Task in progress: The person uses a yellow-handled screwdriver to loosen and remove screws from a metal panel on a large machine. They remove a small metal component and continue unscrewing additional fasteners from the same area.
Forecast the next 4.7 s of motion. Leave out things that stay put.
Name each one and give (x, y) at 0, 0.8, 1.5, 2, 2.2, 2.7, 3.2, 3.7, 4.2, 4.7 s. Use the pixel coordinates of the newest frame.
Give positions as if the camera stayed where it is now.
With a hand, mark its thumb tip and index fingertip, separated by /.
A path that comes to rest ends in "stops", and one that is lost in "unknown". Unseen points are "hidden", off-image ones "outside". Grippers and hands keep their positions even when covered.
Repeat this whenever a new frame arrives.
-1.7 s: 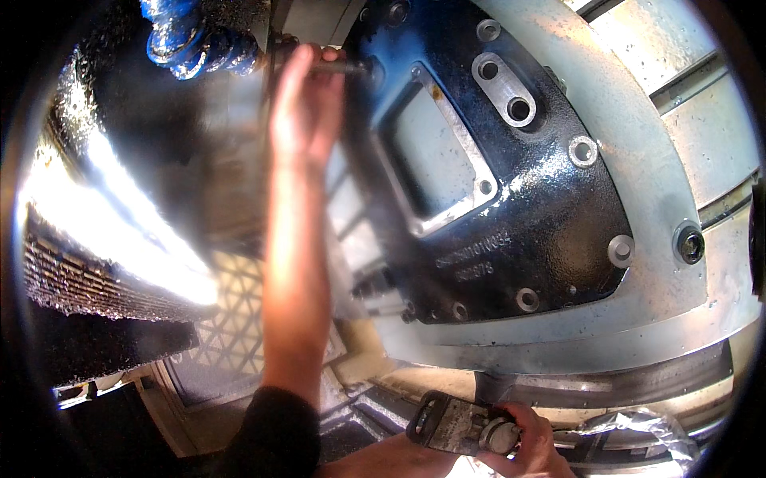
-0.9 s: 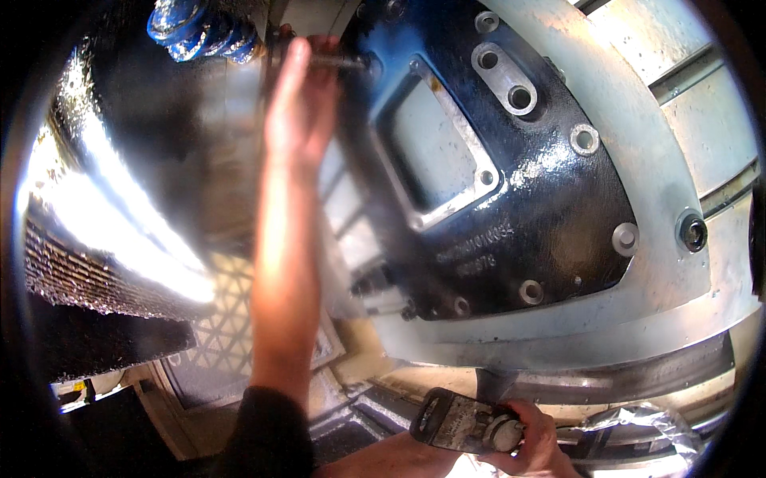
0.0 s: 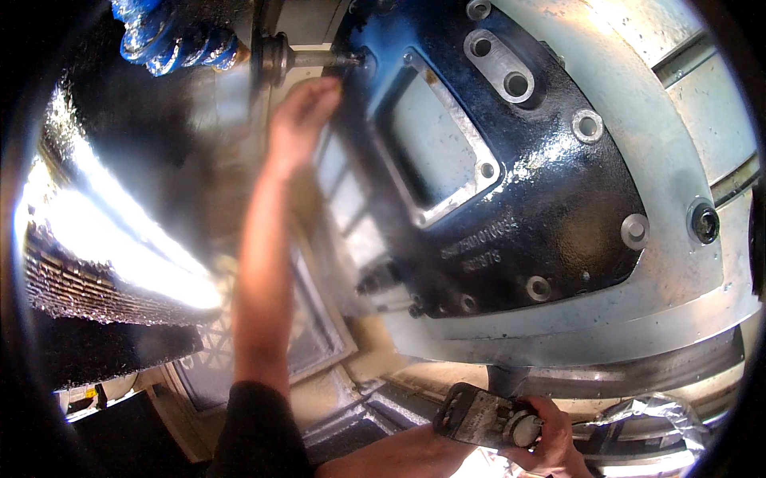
handheld control pendant with dial: (488, 419) (503, 428) (539, 415) (551, 409) (555, 409) (559, 402) (560, 402) (564, 400) (568, 398) (571, 398)
left hand: (333, 95)/(333, 83) (335, 91)/(336, 79) (325, 90)/(314, 89) (313, 95)/(321, 88) (316, 93)/(323, 84) (330, 89)/(326, 78) (331, 85)/(324, 82) (336, 82)/(329, 76) (328, 90)/(331, 79) (324, 90)/(326, 77)
right hand: (502, 445)/(524, 401) (510, 463)/(539, 412) (548, 444)/(570, 404) (552, 444)/(585, 401) (554, 444)/(589, 400) (561, 435)/(590, 398) (561, 435)/(595, 396) (563, 432)/(595, 394) (564, 430)/(600, 392) (570, 427)/(601, 392)

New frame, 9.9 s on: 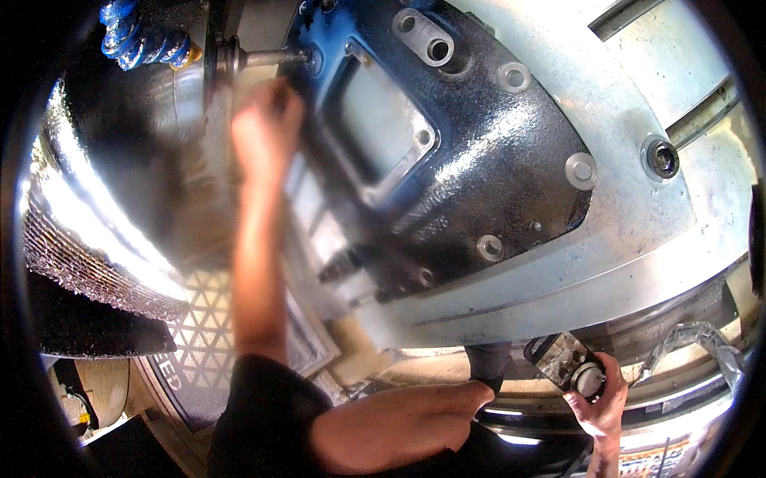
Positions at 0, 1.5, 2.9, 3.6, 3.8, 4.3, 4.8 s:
small yellow-handled screwdriver: hidden hidden (291, 78) (284, 91) (281, 99) (285, 90) (288, 83)
left hand: (289, 96)/(279, 83) (294, 86)/(282, 78) (287, 81)/(292, 76) (292, 94)/(276, 85) (291, 96)/(277, 87) (289, 96)/(285, 84) (276, 84)/(278, 77)

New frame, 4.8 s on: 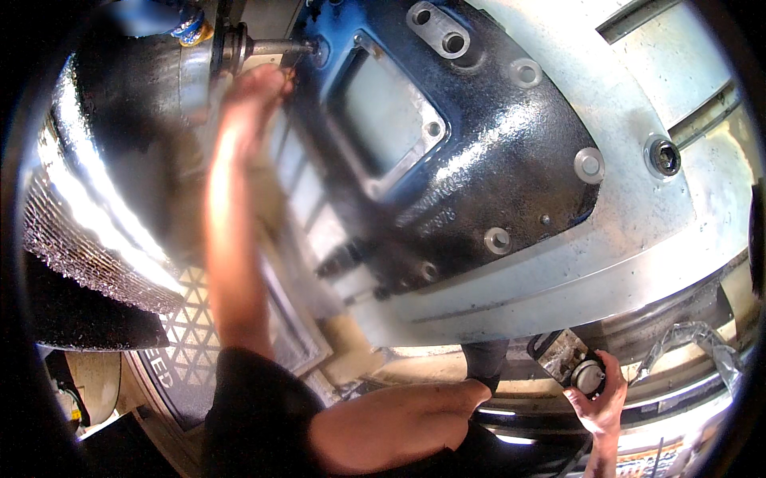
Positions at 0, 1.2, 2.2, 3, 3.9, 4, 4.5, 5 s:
left hand: (278, 75)/(281, 68) (285, 79)/(278, 68) (286, 72)/(292, 63) (286, 79)/(285, 69) (290, 75)/(291, 65) (288, 76)/(287, 65) (294, 75)/(295, 64) (283, 75)/(289, 65)

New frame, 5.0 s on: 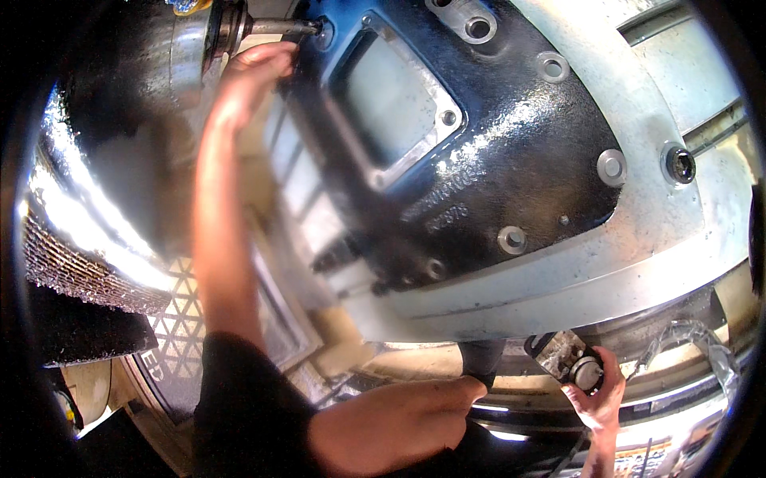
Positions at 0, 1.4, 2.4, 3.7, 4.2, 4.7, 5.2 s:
left hand: (286, 57)/(292, 47) (294, 48)/(304, 46) (289, 66)/(284, 55) (285, 55)/(290, 47) (280, 61)/(286, 48) (261, 28)/(271, 10) (255, 9)/(263, 4)
right hand: (563, 386)/(596, 351) (563, 389)/(591, 357) (560, 394)/(589, 358) (557, 392)/(586, 358) stops

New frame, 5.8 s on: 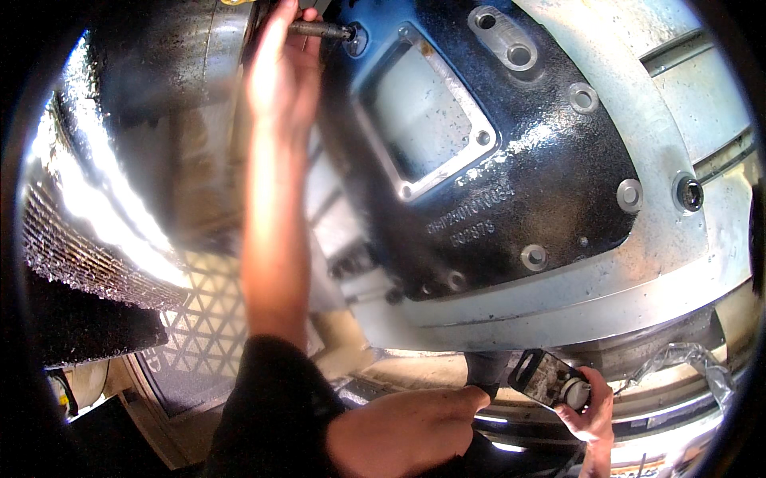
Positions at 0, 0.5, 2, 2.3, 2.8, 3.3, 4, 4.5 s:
left hand: (276, 9)/(284, 6) (285, 49)/(284, 34) (291, 50)/(294, 39) (300, 66)/(308, 57) (307, 68)/(304, 60) (307, 63)/(310, 56) (309, 77)/(302, 61) (310, 68)/(306, 59)

